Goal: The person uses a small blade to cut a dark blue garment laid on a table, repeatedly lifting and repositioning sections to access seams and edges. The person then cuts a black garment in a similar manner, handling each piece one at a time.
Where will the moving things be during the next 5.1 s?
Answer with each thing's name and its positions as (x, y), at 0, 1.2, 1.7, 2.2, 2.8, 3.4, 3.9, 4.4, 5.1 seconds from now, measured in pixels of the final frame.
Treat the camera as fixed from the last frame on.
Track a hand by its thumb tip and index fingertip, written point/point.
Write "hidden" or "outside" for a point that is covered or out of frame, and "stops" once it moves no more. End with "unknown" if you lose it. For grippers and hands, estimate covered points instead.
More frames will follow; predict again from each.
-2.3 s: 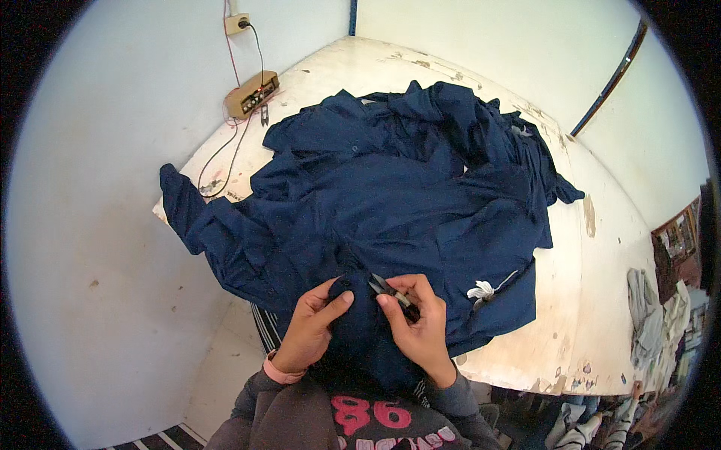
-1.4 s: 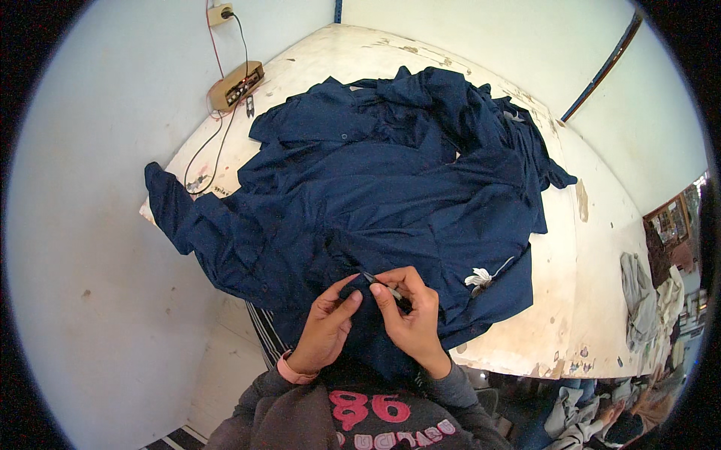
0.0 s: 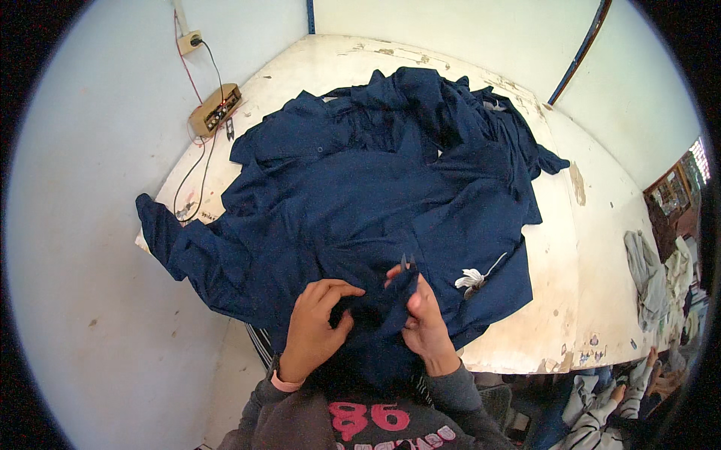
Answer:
small black thread snips: (409, 273) (416, 308) (386, 311) (381, 305) (382, 298) (395, 309) (397, 309) (404, 306) (415, 281)
left hand: (346, 314)/(355, 291) (361, 303)/(365, 296) (358, 309)/(363, 300) (361, 316)/(372, 297) (368, 319)/(377, 301) (359, 317)/(369, 302) (357, 316)/(364, 303) (370, 325)/(373, 304) (343, 304)/(339, 294)
right hand: (399, 294)/(393, 269) (398, 309)/(409, 292) (381, 320)/(387, 305) (378, 309)/(384, 291) (392, 307)/(389, 296) (379, 313)/(390, 302) (382, 311)/(391, 302) (381, 306)/(391, 295) (391, 264)/(402, 277)

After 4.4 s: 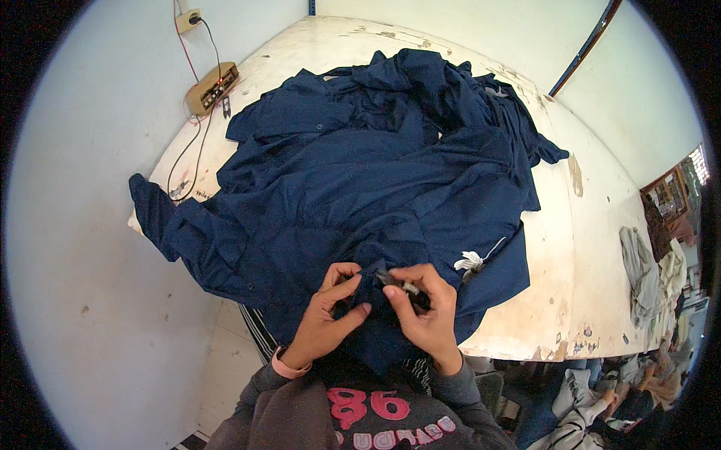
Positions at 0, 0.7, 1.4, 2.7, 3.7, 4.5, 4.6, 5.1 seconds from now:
navy garment with white flower print: (364, 225) (352, 225) (356, 220) (362, 225) (360, 244) (345, 264) (348, 262) (348, 242)
small black thread snips: (404, 287) (415, 262) (399, 281) (405, 308) (377, 389) (359, 399) (365, 394) (445, 315)
left hand: (368, 306)/(372, 285) (341, 285)/(337, 274) (329, 294)/(341, 284) (309, 265)/(296, 262) (362, 341)/(364, 333) (314, 381)/(320, 373) (309, 372)/(318, 366) (277, 270)/(276, 249)
right hand: (381, 287)/(391, 275) (391, 244)/(402, 257) (379, 285)/(392, 268) (370, 299)/(385, 300) (376, 362)/(364, 359) (345, 382)/(329, 369) (342, 379)/(330, 366) (415, 309)/(407, 302)

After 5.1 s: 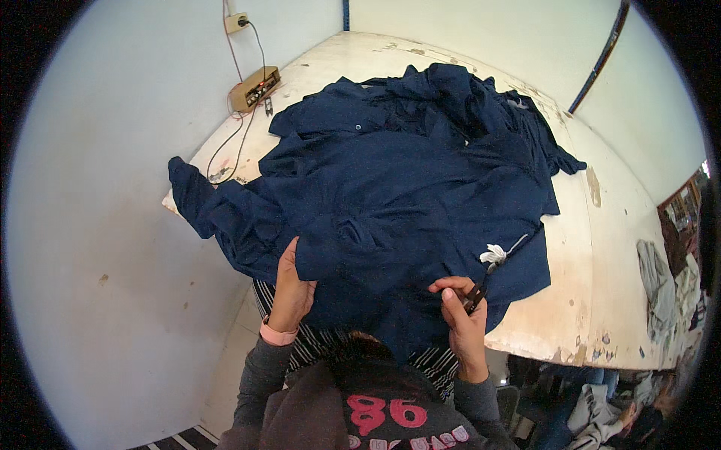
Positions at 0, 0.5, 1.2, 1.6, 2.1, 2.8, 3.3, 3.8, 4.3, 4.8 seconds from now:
navy garment with white flower print: (383, 225) (391, 229) (379, 230) (378, 232) (385, 228) (425, 193) (401, 230) (381, 227) (373, 223) (367, 223)
small black thread snips: (472, 298) (529, 286) (499, 304) (504, 304) (483, 297) (532, 255) (557, 230) (443, 295) (575, 258) (599, 263)
left hand: (312, 250)/(312, 231) (379, 250)/(379, 205) (341, 285)/(333, 273) (281, 234)/(281, 228) (406, 287)/(401, 283) (172, 145)/(160, 111) (306, 204)/(309, 192) (294, 209)/(297, 201) (282, 200)/(286, 199) (266, 192)/(272, 200)
right hand: (444, 291)/(436, 285) (521, 273)/(509, 267) (482, 300)/(492, 278) (487, 299)/(493, 280) (457, 297)/(470, 267) (676, 235)/(688, 214) (544, 235)/(552, 221) (441, 306)/(452, 294) (569, 266)/(567, 251) (586, 259)/(591, 259)

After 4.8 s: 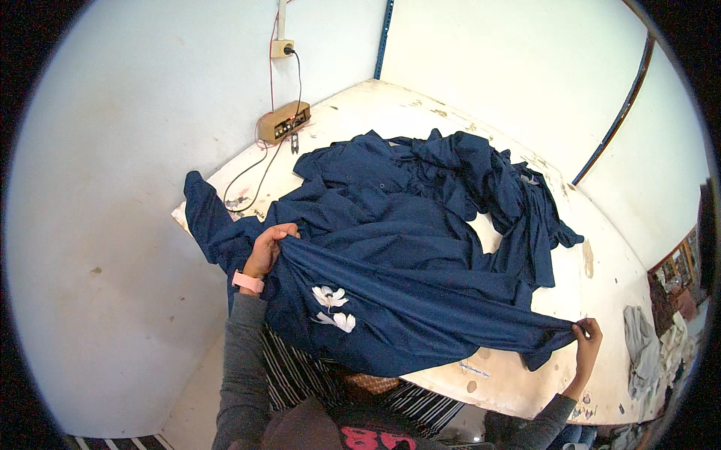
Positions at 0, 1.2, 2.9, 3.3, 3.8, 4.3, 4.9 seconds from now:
navy garment with white flower print: (377, 281) (410, 280) (402, 295) stops
small black thread snips: (586, 331) (475, 327) (468, 355) (480, 340) (450, 334) (436, 362) (443, 353)
left hand: (283, 232)/(287, 241) (435, 338)/(430, 329) (418, 382)/(409, 334) (419, 373)/(408, 323) (411, 381)/(432, 355) (405, 371)/(430, 331) (408, 378)/(410, 330)
right hand: (574, 327)/(578, 327) (446, 324)/(453, 319) (436, 352)/(439, 351) (450, 334)/(455, 335) (450, 333)/(454, 325) (421, 363)/(439, 358) (417, 355)/(418, 347)

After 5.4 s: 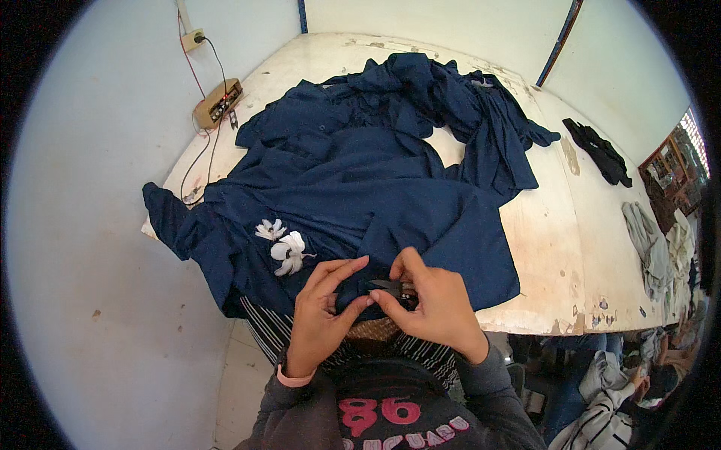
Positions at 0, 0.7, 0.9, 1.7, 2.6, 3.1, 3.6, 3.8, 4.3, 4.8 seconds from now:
navy garment with white flower print: (349, 225) (345, 223) (330, 230) (344, 222) (341, 224) (340, 224) (341, 224) (338, 229) (332, 224) (332, 232)
small black thread snips: (394, 289) (458, 263) (515, 273) (442, 268) (434, 284) (424, 283) (427, 284) (435, 283) (422, 269) (388, 278)
left hand: (367, 298)/(364, 257) (262, 258)/(237, 216) (164, 249)/(153, 226) (396, 286)/(391, 255) (392, 288)/(395, 282) (385, 287)/(386, 283) (374, 283)/(377, 276) (267, 242)/(266, 236) (240, 241)/(220, 218) (213, 292)/(231, 264)
right hand: (375, 290)/(396, 272) (454, 272)/(462, 248) (492, 274)/(501, 264) (410, 265)/(408, 257) (408, 280)/(414, 272) (400, 282)/(408, 276) (391, 291)/(402, 274) (405, 296)/(414, 282) (393, 278)/(398, 269) (371, 286)/(373, 271)

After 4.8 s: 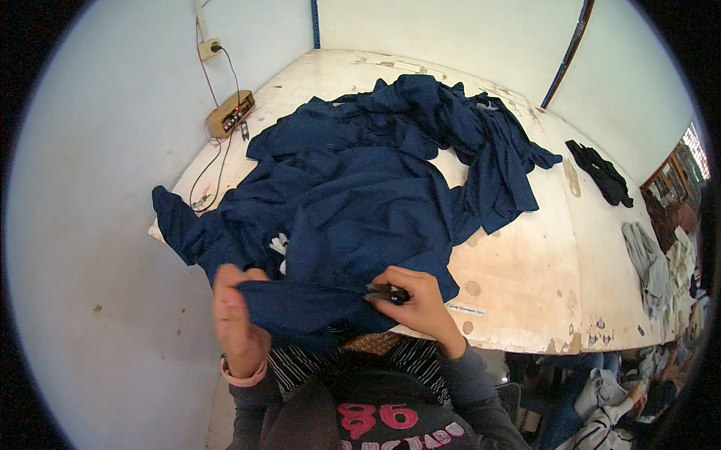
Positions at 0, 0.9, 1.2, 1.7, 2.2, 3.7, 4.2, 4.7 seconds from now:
navy garment with white flower print: (338, 247) (336, 255) (351, 259) (358, 250) (361, 250) (362, 242) (367, 240) (362, 245)
small black thread snips: (389, 294) (538, 253) (534, 258) (518, 260) (434, 293) (403, 286) (442, 249) (467, 260)
left hand: (223, 296)/(241, 272) (144, 240)/(140, 231) (200, 188)/(195, 190) (372, 263)/(364, 237) (380, 290)/(359, 278) (376, 301)/(378, 253) (366, 315)/(365, 261) (310, 290)/(287, 231)
right hand: (372, 301)/(375, 287) (510, 245)/(520, 248) (508, 248)/(510, 248) (495, 252)/(500, 250) (405, 290)/(408, 261) (386, 286)/(409, 272) (416, 246)/(421, 245) (446, 254)/(453, 245)

